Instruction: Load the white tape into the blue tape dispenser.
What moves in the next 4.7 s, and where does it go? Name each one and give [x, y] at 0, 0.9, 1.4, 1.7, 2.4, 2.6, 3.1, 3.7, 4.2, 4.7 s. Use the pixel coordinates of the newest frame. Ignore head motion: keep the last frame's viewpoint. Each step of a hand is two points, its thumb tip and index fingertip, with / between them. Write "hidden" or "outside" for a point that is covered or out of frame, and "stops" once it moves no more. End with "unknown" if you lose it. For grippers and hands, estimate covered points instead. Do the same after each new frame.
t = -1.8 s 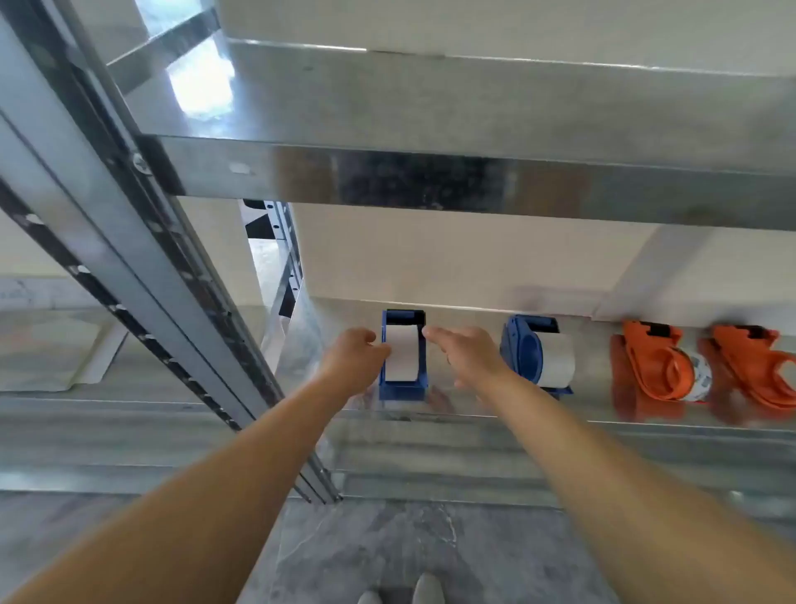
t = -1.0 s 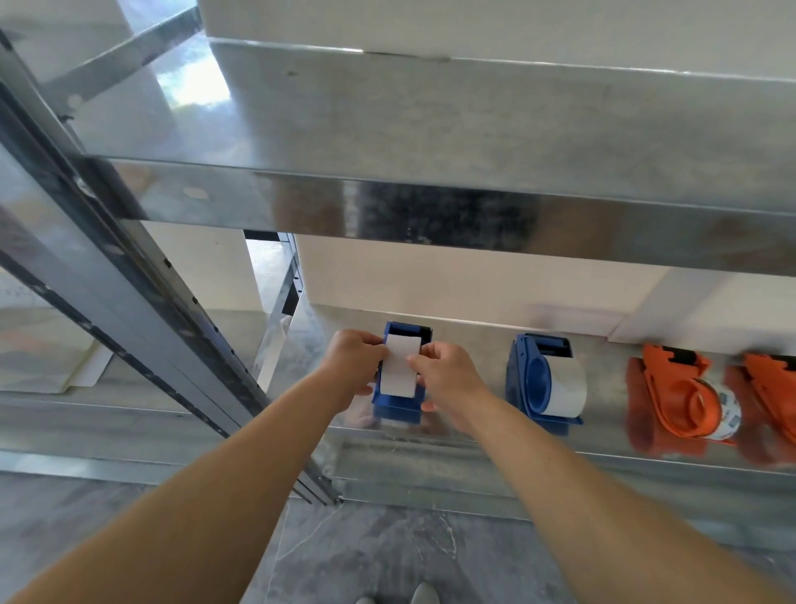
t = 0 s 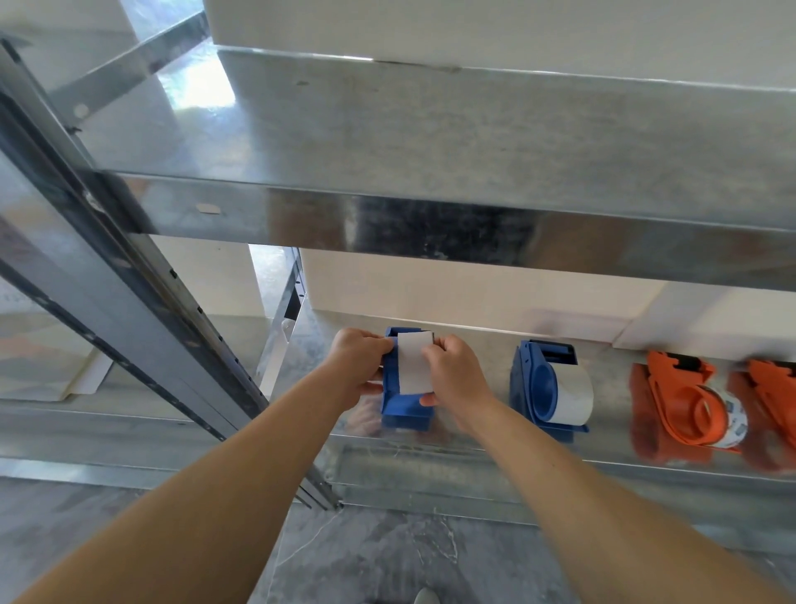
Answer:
white tape roll: [415, 362] [413, 363] [436, 360] [470, 373] [463, 375] [463, 376] [476, 381] stops
left hand: [392, 343]/[395, 350] [382, 352]/[384, 349] [373, 356]/[375, 355] [373, 363]/[375, 361] [373, 373]/[375, 366] [377, 357]/[362, 339] [443, 362]/[417, 319] [565, 410]/[533, 355] outside outside
right hand: [428, 347]/[425, 348] [417, 355]/[420, 351] [443, 360]/[444, 358] [466, 390]/[460, 387] [445, 382]/[455, 361] [445, 382]/[455, 361] [473, 372]/[482, 346] [621, 432]/[608, 388] outside outside

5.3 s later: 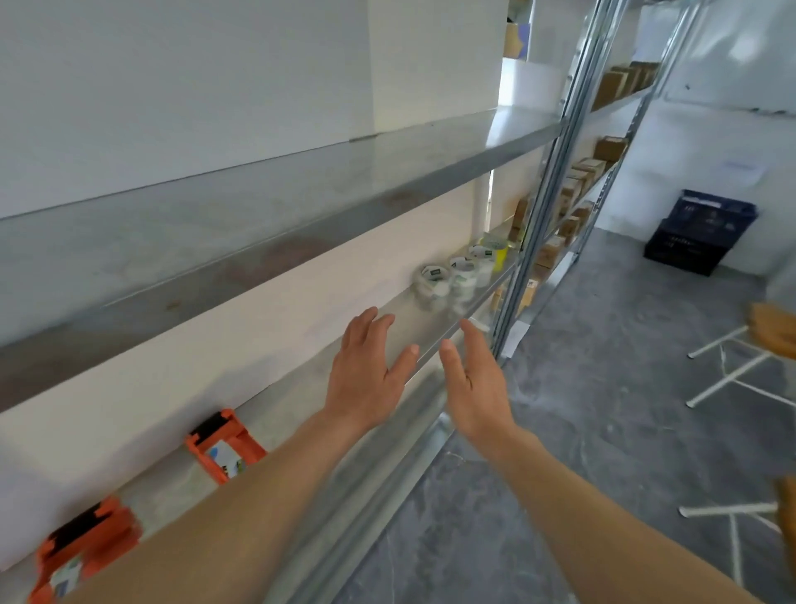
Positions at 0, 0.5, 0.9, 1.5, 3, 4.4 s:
clear tape roll with printed label: [433, 283] [433, 283] [433, 283] [432, 279] [400, 294] [279, 429]
left hand: [411, 345]/[388, 314] [457, 282]/[428, 269] [445, 265]/[423, 254] [431, 255]/[403, 256] [413, 274]/[388, 268] [295, 422]/[241, 422]
right hand: [445, 337]/[463, 314] [479, 273]/[486, 256] [462, 264]/[470, 245] [441, 278]/[434, 268] [423, 279]/[432, 286] [325, 417]/[317, 431]

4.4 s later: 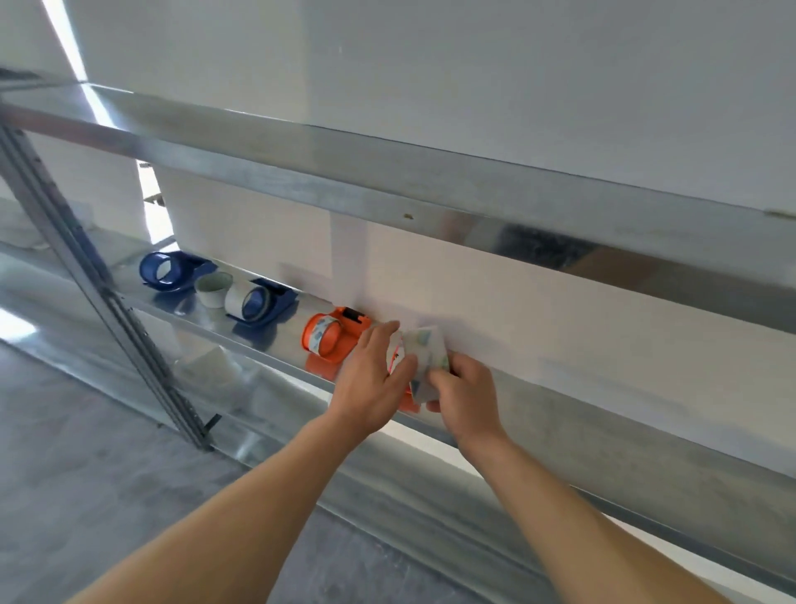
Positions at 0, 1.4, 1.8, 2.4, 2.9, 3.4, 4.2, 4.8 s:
blue tape dispenser: [174, 270] [174, 270] [174, 270] [174, 270] [174, 270] [174, 270] [174, 270] [156, 268]
clear tape roll with printed label: [419, 361] [190, 324] [105, 302] [98, 267] [130, 242] [145, 238] [160, 254] [159, 254]
left hand: [410, 352]/[397, 322] [182, 324]/[165, 296] [93, 300]/[85, 277] [84, 263]/[80, 245] [116, 235]/[120, 229] [134, 237]/[144, 235] [144, 261]/[159, 253] [150, 255]/[147, 259]
right hand: [429, 376]/[416, 376] [192, 336]/[185, 342] [109, 309]/[90, 311] [104, 263]/[97, 272] [134, 241]/[128, 240] [146, 240]/[137, 235] [160, 255]/[152, 256] [160, 256]/[150, 252]

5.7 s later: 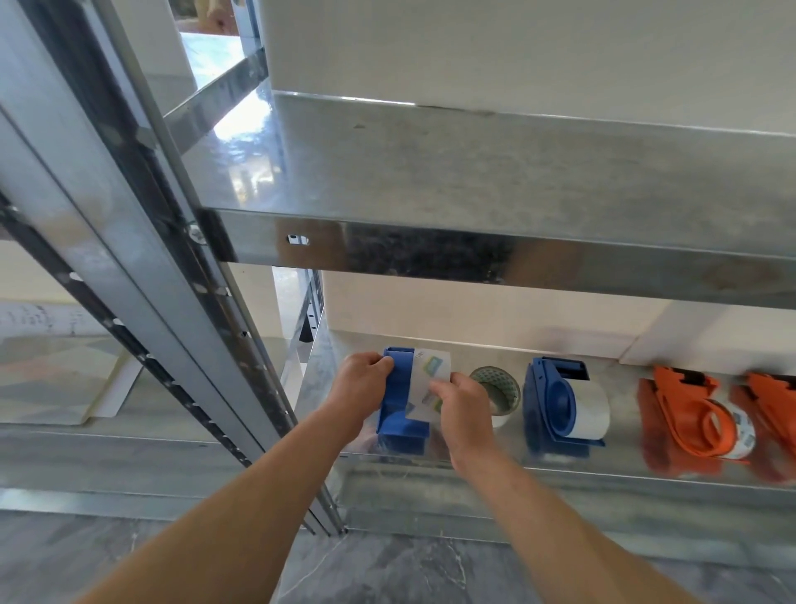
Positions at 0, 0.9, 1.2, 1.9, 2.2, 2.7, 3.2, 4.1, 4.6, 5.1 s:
blue tape dispenser: [400, 400] [399, 407] [403, 408] [401, 405] [401, 403] [399, 415] [403, 416] [398, 417] [393, 423] [389, 428]
clear tape roll with printed label: [428, 385] [413, 392] [405, 394] [403, 401] [399, 401] [399, 412] [408, 414] [391, 414] [385, 420] [380, 425]
left hand: [386, 362]/[392, 372] [387, 377]/[396, 389] [390, 378]/[404, 392] [402, 402]/[403, 406] [404, 412]/[400, 411] [417, 452]/[405, 419] [418, 448]/[401, 418] [402, 447]/[386, 412] [403, 456]/[369, 430] [397, 451]/[367, 429]
right hand: [427, 386]/[414, 382] [415, 393]/[403, 387] [403, 400]/[396, 390] [401, 402]/[400, 384] [403, 393]/[406, 399] [407, 384]/[414, 391] [466, 337]/[457, 344] [455, 362]/[450, 371] [454, 373]/[448, 384] [450, 372]/[455, 369]

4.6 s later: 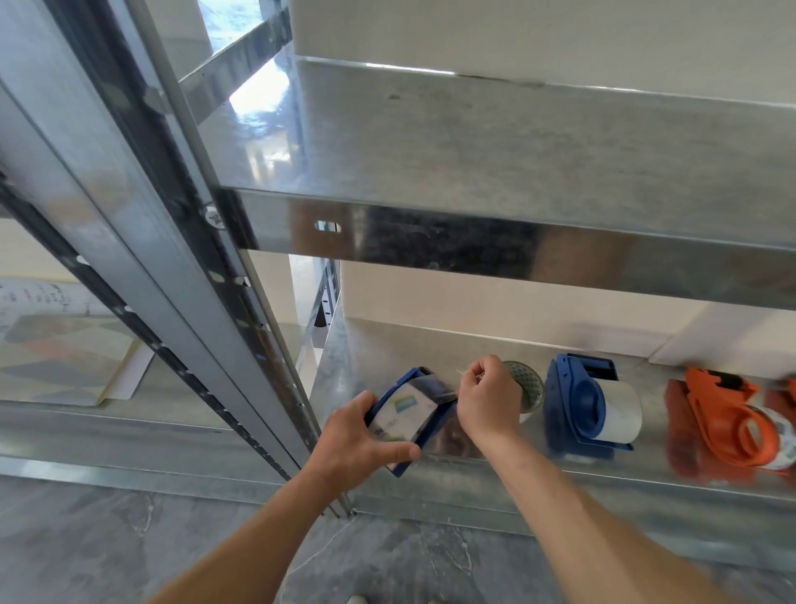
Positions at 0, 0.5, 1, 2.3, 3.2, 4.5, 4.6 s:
left hand: [423, 454]/[387, 424] [418, 449]/[385, 423] [418, 448]/[386, 422] [418, 448]/[387, 424] [412, 446]/[388, 422] [410, 440]/[389, 424] [409, 440]/[388, 424]
right hand: [476, 368]/[470, 379] [473, 367]/[478, 364] [450, 407]/[452, 376] [455, 399]/[452, 383] [456, 392]/[454, 397] [458, 375]/[471, 355] [458, 378]/[469, 357]

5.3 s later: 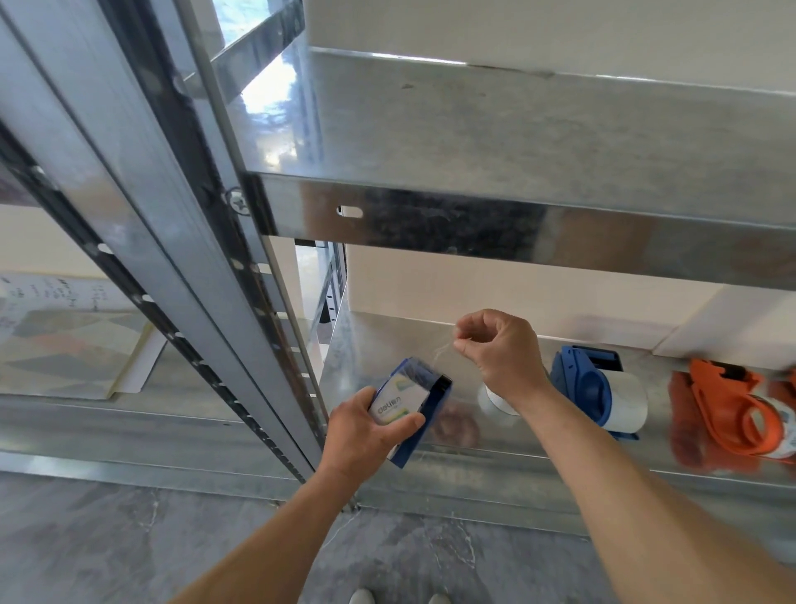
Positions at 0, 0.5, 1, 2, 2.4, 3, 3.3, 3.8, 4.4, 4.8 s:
blue tape dispenser: [414, 408] [409, 407] [408, 406] [419, 389] [420, 389] [416, 384] [416, 384] [417, 385] [406, 382] [406, 381]
clear tape roll with printed label: [399, 401] [398, 400] [397, 399] [414, 393] [419, 395] hidden hidden hidden [408, 393] [409, 389]
left hand: [421, 419]/[395, 414] [419, 416]/[393, 409] [420, 418]/[392, 410] [416, 401]/[420, 381] [421, 398]/[423, 399] [418, 396]/[420, 398] [415, 398]/[428, 391] [419, 397]/[412, 403] [409, 402]/[403, 401] [411, 401]/[401, 394]
right hand: [457, 342]/[456, 335] [452, 405]/[452, 413] [461, 393]/[453, 395] [465, 400]/[454, 402] [451, 385]/[450, 388] [445, 378]/[442, 380] [439, 377]/[441, 379] [429, 350]/[434, 355] [408, 339]/[414, 339] [419, 347]/[414, 352]

